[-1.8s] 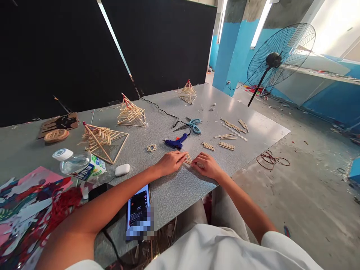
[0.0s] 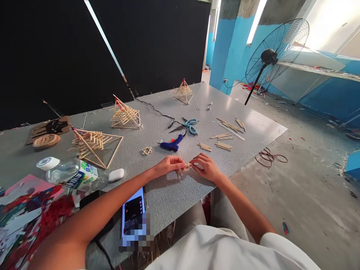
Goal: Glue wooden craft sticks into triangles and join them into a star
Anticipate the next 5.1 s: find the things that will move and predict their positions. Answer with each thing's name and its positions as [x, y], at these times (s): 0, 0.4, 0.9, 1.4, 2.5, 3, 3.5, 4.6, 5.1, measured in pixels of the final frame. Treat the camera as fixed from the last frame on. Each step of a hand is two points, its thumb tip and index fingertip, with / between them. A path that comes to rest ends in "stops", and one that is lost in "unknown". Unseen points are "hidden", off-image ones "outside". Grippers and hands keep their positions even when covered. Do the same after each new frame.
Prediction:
small wooden stick triangle: [186, 168] [187, 168] [187, 165] [188, 166] [195, 159] [190, 164] [190, 166] [181, 164] [181, 162]
left hand: [186, 165]/[184, 168] [187, 175]/[186, 161] [187, 172]/[186, 160] [187, 168]/[190, 159] [182, 155]/[184, 152] unknown
right hand: [191, 166]/[189, 165] [190, 167]/[189, 165] [190, 166]/[189, 165] [189, 167]/[189, 163] [204, 157]/[198, 151] [195, 162]/[190, 157] [190, 171]/[188, 158] [183, 168]/[182, 155] [185, 166]/[183, 154]

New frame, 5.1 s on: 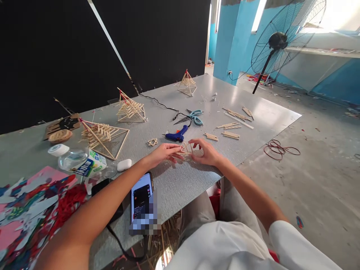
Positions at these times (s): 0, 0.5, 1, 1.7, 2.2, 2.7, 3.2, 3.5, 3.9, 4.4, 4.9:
left hand: [185, 149]/[185, 150] [184, 147]/[186, 147] [183, 145]/[185, 146] [186, 152]/[189, 152] [190, 156]/[191, 152] [186, 146]/[189, 146] [188, 150]/[190, 149] [188, 150]/[190, 151] [188, 151]/[190, 152] [189, 153]/[188, 152] [186, 152]/[186, 149]
right hand: [191, 155]/[189, 143] [189, 154]/[187, 138] [192, 143]/[191, 146] [189, 150]/[188, 142] [192, 142]/[192, 141] [190, 145]/[192, 149] [190, 147]/[188, 149] [189, 148]/[188, 149] [189, 149]/[187, 150] [190, 148]/[189, 151] [188, 152]/[188, 152]

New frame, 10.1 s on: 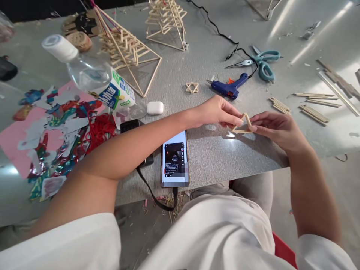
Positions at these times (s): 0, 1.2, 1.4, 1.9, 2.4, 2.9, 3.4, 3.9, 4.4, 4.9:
small wooden stick triangle: [244, 125] [240, 126] [242, 125] [241, 126] [239, 127] [240, 128] [240, 128] [239, 129] [241, 125] [251, 111]
left hand: [243, 125]/[245, 123] [243, 127]/[241, 124] [243, 127]/[241, 124] [244, 124]/[240, 123] [241, 126]/[243, 117] [241, 128]/[241, 123] [241, 129]/[239, 126] [240, 130]/[239, 124] [243, 127]/[239, 120] [254, 110]/[243, 104]
right hand: [250, 129]/[248, 122] [251, 129]/[246, 122] [250, 129]/[246, 122] [251, 128]/[247, 121] [249, 129]/[246, 123] [248, 130]/[247, 123] [248, 130]/[247, 123] [249, 130]/[246, 123] [258, 116]/[247, 121] [258, 117]/[247, 120]

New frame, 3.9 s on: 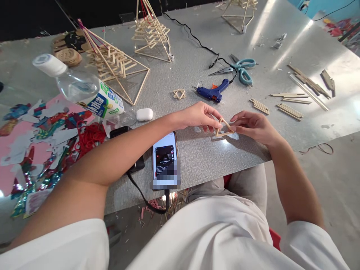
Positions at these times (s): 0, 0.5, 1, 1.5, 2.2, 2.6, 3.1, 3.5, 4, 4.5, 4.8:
small wooden stick triangle: [224, 129] [225, 125] [231, 111] [231, 116] [228, 121] [225, 125] stops
left hand: [224, 130]/[224, 125] [226, 126]/[224, 120] [233, 111]/[225, 106] [232, 120]/[227, 118] [223, 121]/[222, 119] [223, 124]/[223, 121] [222, 128]/[224, 122] stops
right hand: [231, 129]/[230, 123] [237, 116]/[231, 121] [237, 117]/[230, 121] [236, 117]/[229, 122] [233, 122]/[227, 123] [228, 126]/[224, 126] stops

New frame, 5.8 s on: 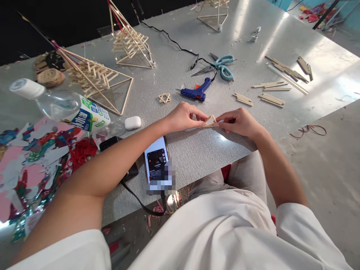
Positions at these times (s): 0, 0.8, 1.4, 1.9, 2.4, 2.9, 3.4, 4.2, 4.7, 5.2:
left hand: [207, 124]/[209, 121] [207, 127]/[209, 117] [207, 128]/[209, 120] [206, 132]/[208, 125] [206, 130]/[206, 129] [204, 130]/[206, 128] [205, 129]/[206, 128] [204, 130]/[207, 129] [205, 128]/[206, 129] [204, 126]/[204, 128]

